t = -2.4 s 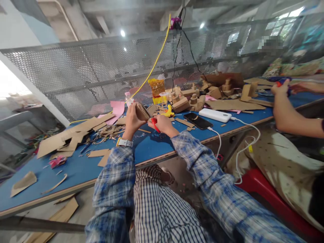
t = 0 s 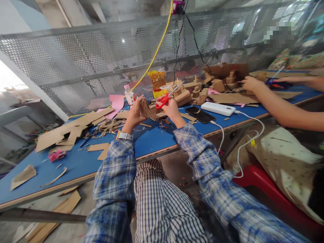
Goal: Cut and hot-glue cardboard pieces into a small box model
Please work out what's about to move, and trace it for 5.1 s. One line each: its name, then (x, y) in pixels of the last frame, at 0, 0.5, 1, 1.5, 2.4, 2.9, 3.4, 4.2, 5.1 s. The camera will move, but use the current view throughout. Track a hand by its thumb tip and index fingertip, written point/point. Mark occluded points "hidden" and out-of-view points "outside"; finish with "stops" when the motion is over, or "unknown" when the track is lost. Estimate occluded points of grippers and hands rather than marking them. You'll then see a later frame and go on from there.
small cardboard box model: (146, 108) (147, 108) (142, 98) (142, 99) (146, 101) (149, 104) (152, 103) hidden (157, 101)
red-handled scissors: (165, 99) (162, 102) (152, 117) (154, 116) (155, 119) (146, 122) stops
left hand: (148, 117)/(146, 99) (151, 114)/(145, 97) (145, 107)/(131, 93) (143, 107)/(130, 93) (149, 111)/(135, 98) (151, 111)/(138, 100) (154, 113)/(144, 101) (152, 120)/(157, 115) (151, 102)/(149, 98)
right hand: (157, 102)/(160, 101) (150, 99)/(157, 104) (146, 120)/(153, 119) (148, 117)/(155, 118) (157, 116)/(154, 112) unknown

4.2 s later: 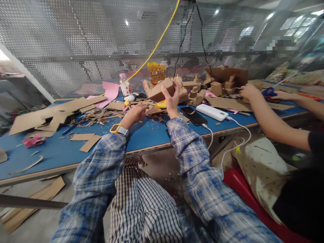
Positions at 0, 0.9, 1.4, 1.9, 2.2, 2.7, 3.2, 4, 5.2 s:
small cardboard box model: hidden (151, 96) (152, 97) (148, 99) (145, 102) (143, 101) stops
left hand: (144, 115)/(150, 110) (145, 96)/(143, 92) (144, 99)/(142, 94) (139, 97)/(139, 97) (134, 99)/(133, 101) (132, 97)/(132, 101) (134, 103)/(135, 104) (132, 106)/(132, 107) (133, 100)/(133, 103)

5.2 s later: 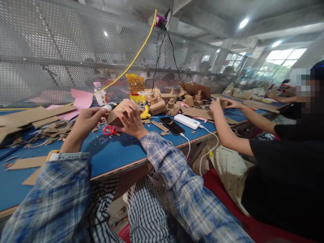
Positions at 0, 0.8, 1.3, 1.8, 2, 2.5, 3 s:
left hand: (108, 113)/(109, 115) (105, 112)/(106, 115) (105, 112)/(106, 116) (105, 112)/(105, 116) (104, 112)/(105, 116) (101, 110)/(103, 114) (88, 102)/(89, 111)
right hand: (113, 127)/(115, 113) (112, 127)/(111, 114) (112, 127)/(111, 118) (113, 127)/(110, 118) (113, 127)/(111, 118) (114, 126)/(113, 118) (115, 125)/(116, 116)

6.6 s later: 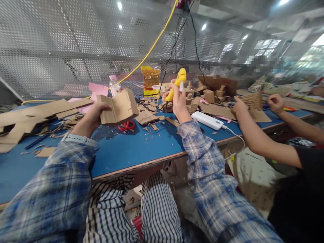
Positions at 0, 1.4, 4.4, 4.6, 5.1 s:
small cardboard box model: (118, 107) (122, 118) (135, 116) (139, 122) (138, 125)
yellow hot glue gun: (178, 82) (238, 128) (179, 131) (173, 133) (187, 128)
left hand: (111, 109)/(113, 104) (116, 111)/(116, 99) (132, 110)/(131, 107) (139, 116)/(138, 113) unknown
right hand: (171, 82)/(167, 80) (231, 125)/(228, 127) (168, 131)/(167, 137) (161, 133)/(160, 136) (174, 127)/(170, 134)

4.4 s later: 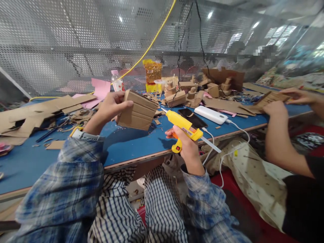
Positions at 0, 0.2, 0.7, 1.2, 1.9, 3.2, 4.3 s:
small cardboard box model: (138, 111) (142, 117) (141, 119) (140, 121) (143, 122) (148, 128) (148, 129)
yellow hot glue gun: (182, 126) (175, 127) (189, 122) (178, 127) (171, 130) (176, 127) (176, 130)
left hand: (135, 104)/(134, 102) (142, 110)/(141, 108) unknown
right hand: (170, 125)/(170, 131) (164, 127)/(162, 130) (177, 121)/(173, 128) (169, 129)/(164, 135) (164, 131)/(155, 137) (161, 130)/(166, 140) (160, 133)/(170, 144)

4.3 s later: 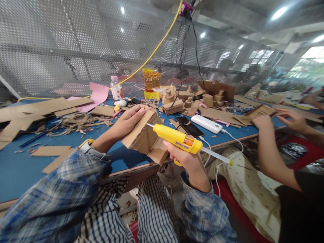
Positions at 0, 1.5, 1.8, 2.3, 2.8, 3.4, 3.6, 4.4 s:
right hand: (160, 141)/(170, 152) (160, 144)/(169, 155) (163, 143)/(168, 153) (163, 138)/(171, 150) (162, 141)/(168, 151) (167, 135)/(168, 146) (166, 136)/(167, 145) (163, 137)/(166, 140)

